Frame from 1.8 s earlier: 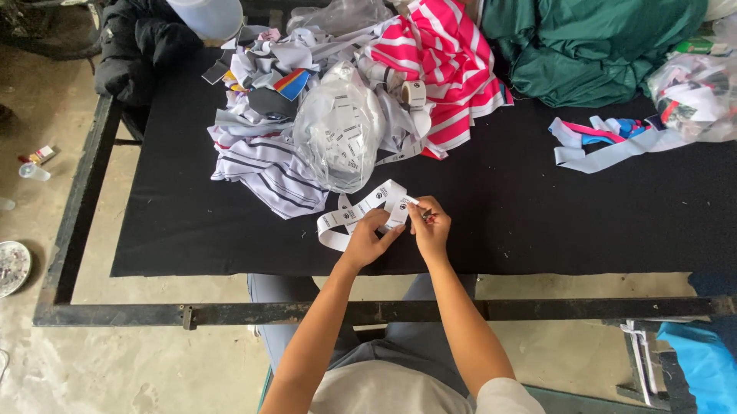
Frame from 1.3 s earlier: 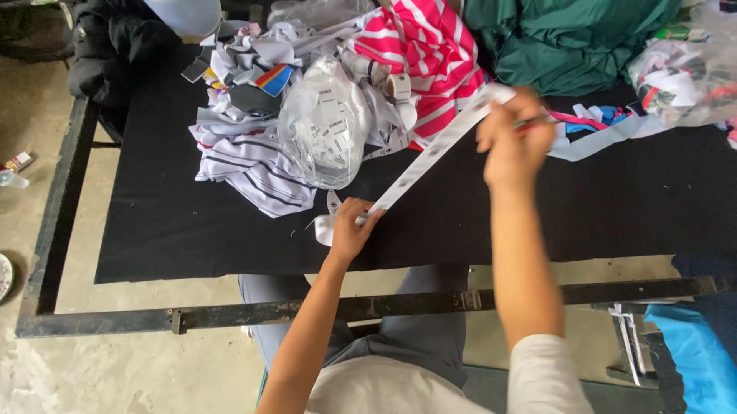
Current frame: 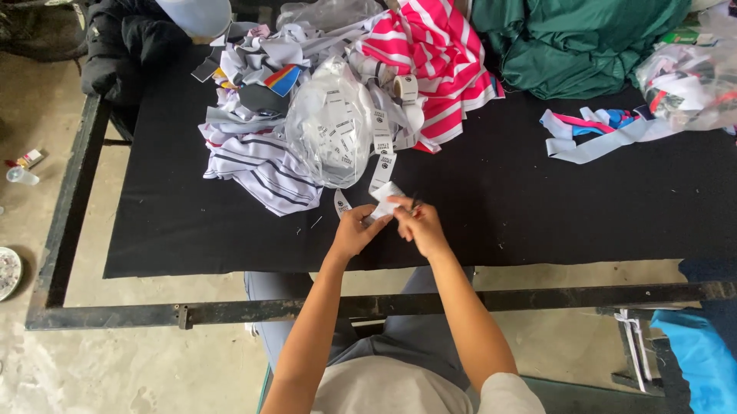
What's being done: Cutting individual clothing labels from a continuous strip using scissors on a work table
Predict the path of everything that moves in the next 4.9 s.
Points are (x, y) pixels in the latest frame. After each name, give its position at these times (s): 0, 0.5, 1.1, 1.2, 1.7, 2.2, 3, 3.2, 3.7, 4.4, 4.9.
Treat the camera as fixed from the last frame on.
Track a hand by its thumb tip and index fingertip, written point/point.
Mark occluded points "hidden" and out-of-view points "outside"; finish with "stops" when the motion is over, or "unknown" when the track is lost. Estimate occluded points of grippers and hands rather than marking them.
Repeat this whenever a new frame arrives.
white printed label strip: (386, 195) (404, 192) (371, 200) (367, 199) (362, 200) (362, 199) (359, 197) (360, 197) (360, 193) (377, 209) (384, 202)
small thread snip scissors: (415, 207) (459, 195) (387, 235) (383, 236) (385, 231) (386, 231) (386, 231) (390, 231) (392, 233) (457, 188) (393, 219)
left hand: (386, 219)/(381, 222) (375, 206)/(367, 210) (374, 208)/(372, 216) (378, 210)/(370, 215) (364, 202)/(363, 206) (360, 193)/(361, 198) (357, 193)/(361, 199) (358, 193)/(362, 199) (355, 191)/(359, 192) (306, 187)/(317, 174) (375, 207)/(382, 191)
right hand: (395, 211)/(391, 197) (443, 185)/(444, 172) (371, 232)/(368, 227) (370, 233)/(368, 235) (375, 232)/(374, 233) (372, 227)/(373, 230) (373, 228)/(377, 236) (374, 226)/(379, 235) (375, 232)/(385, 238) (447, 186)/(458, 182) (382, 216)/(383, 201)

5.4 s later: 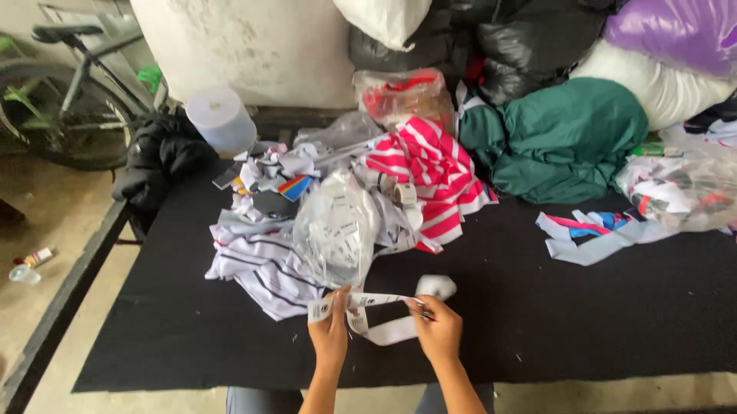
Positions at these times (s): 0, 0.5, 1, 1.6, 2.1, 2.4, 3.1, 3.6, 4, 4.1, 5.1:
white printed label strip: (374, 301) (388, 287) (396, 291) (400, 298) (398, 300) (401, 302) (394, 288) (397, 299) (421, 271) (428, 265) (399, 307)
small thread snip scissors: (424, 313) (453, 308) (390, 337) (402, 332) (421, 327) (397, 335) (422, 322) (420, 322) (522, 261) (535, 255) (410, 345)
left hand: (338, 294)/(349, 289) (340, 288)/(344, 290) (362, 299)/(365, 300) (378, 307)/(378, 305) (376, 304)/(380, 302) (381, 305)/(384, 304) (356, 296)/(362, 293) (370, 303)/(371, 300) (358, 297)/(359, 294) (351, 295)/(353, 294) (372, 304)/(383, 318)
right hand: (413, 302)/(415, 302) (442, 294)/(451, 283) (378, 331)/(377, 298) (386, 326)/(387, 294) (406, 314)/(418, 282) (381, 329)/(381, 294) (409, 316)/(409, 299) (402, 309)/(409, 275) (486, 249)/(496, 219) (502, 239)/(514, 207) (387, 348)/(382, 339)

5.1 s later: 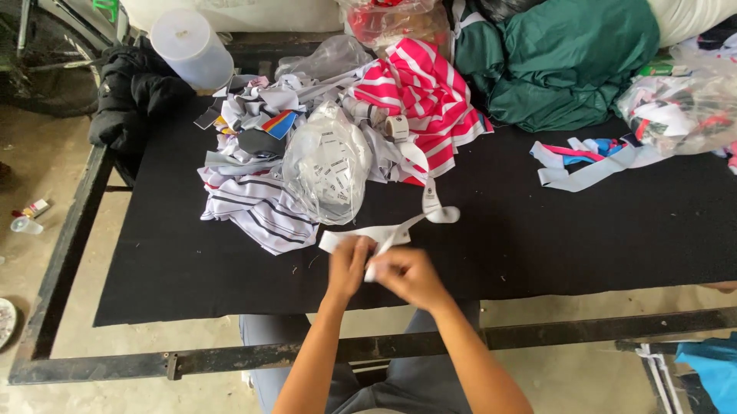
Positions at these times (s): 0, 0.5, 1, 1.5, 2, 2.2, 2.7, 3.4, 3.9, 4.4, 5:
white printed label strip: (389, 237) (374, 230) (397, 232) (418, 241) (409, 246) (405, 248) (386, 226) (397, 235) (390, 233) (388, 228) (381, 236)
small thread snip scissors: (400, 270) (416, 253) (415, 240) (451, 238) (441, 236) (439, 235) (417, 245) (443, 239) (433, 243) (401, 255) (411, 251)
left hand: (363, 236)/(375, 248) (363, 236)/(362, 238) (385, 252)/(387, 251) (369, 237)/(376, 236) (382, 220)/(399, 225) (399, 211)/(404, 220) (351, 206)/(360, 212) (387, 250)/(382, 241) (379, 245)/(377, 242) (373, 242)/(369, 233) (362, 236)/(356, 225)
right hand: (379, 274)/(374, 266) (390, 247)/(389, 240) (398, 235)/(407, 210) (434, 223)/(420, 224) (415, 230)/(413, 232) (407, 236)/(408, 235) (408, 240)/(405, 217) (415, 234)/(412, 210) (403, 239)/(406, 212) (378, 256)/(373, 231) (387, 259)/(383, 226)

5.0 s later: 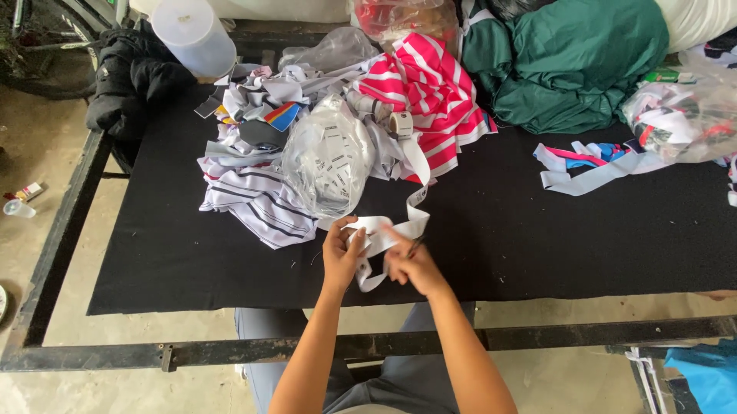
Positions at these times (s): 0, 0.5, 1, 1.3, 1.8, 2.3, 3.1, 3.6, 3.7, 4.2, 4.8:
white printed label strip: (382, 233) (377, 219) (382, 229) (399, 230) (407, 221) (401, 237) (392, 241) (385, 242) (384, 242) (391, 233) (404, 225)
small thread snip scissors: (412, 250) (449, 241) (415, 249) (461, 238) (477, 243) (439, 242) (472, 230) (422, 243) (419, 248) (426, 243) (479, 242)
left hand: (363, 232)/(358, 221) (351, 227)/(350, 218) (378, 242)/(373, 225) (366, 235)/(358, 219) (358, 230)/(352, 224) (390, 256)/(387, 223) (316, 225)/(308, 207) (346, 228)/(335, 211) (356, 231)/(345, 212) (376, 246)/(356, 207) (339, 234)/(326, 210)
right hand: (388, 257)/(385, 223) (427, 228)/(433, 214) (390, 245)/(387, 217) (439, 227)/(444, 205) (463, 227)/(473, 209) (410, 240)/(400, 223) (453, 221)/(478, 204) (410, 236)/(427, 210) (398, 245)/(401, 214) (402, 241)/(397, 215) (470, 225)/(473, 207)

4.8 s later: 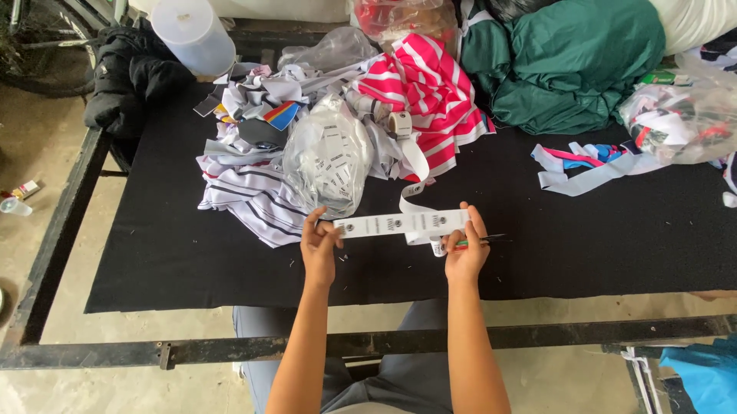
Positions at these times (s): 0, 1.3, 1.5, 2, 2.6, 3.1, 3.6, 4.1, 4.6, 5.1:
small thread snip scissors: (477, 240) (394, 257) (400, 256) (410, 253) (424, 247) (409, 239) (400, 242) (393, 248) (411, 237) (406, 247)
left hand: (338, 232)/(325, 208) (361, 227)/(351, 212) (366, 232)/(355, 212) (371, 239)/(365, 216) (383, 252)/(377, 221) (368, 235)/(363, 225) (372, 239)/(367, 221) (383, 245)/(383, 230) (377, 247)/(377, 228) (378, 251)/(379, 230)
right hand: (468, 223)/(471, 206) (376, 254)/(378, 223) (381, 251)/(384, 222) (389, 250)/(385, 227) (399, 246)/(394, 225) (394, 240)/(404, 234) (385, 245)/(389, 240) (382, 257)/(390, 263) (402, 238)/(410, 247) (398, 242)/(406, 250)

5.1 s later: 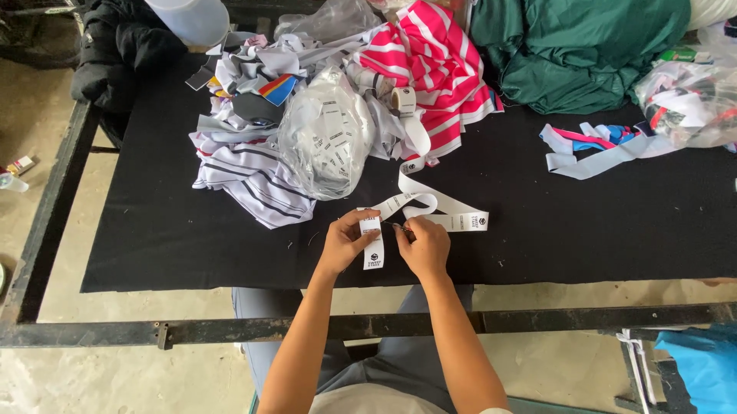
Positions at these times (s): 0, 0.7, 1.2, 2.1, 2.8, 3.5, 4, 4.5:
small thread snip scissors: (407, 232) (391, 235) stops
left hand: (378, 236)/(379, 215) (385, 247)/(392, 225) stops

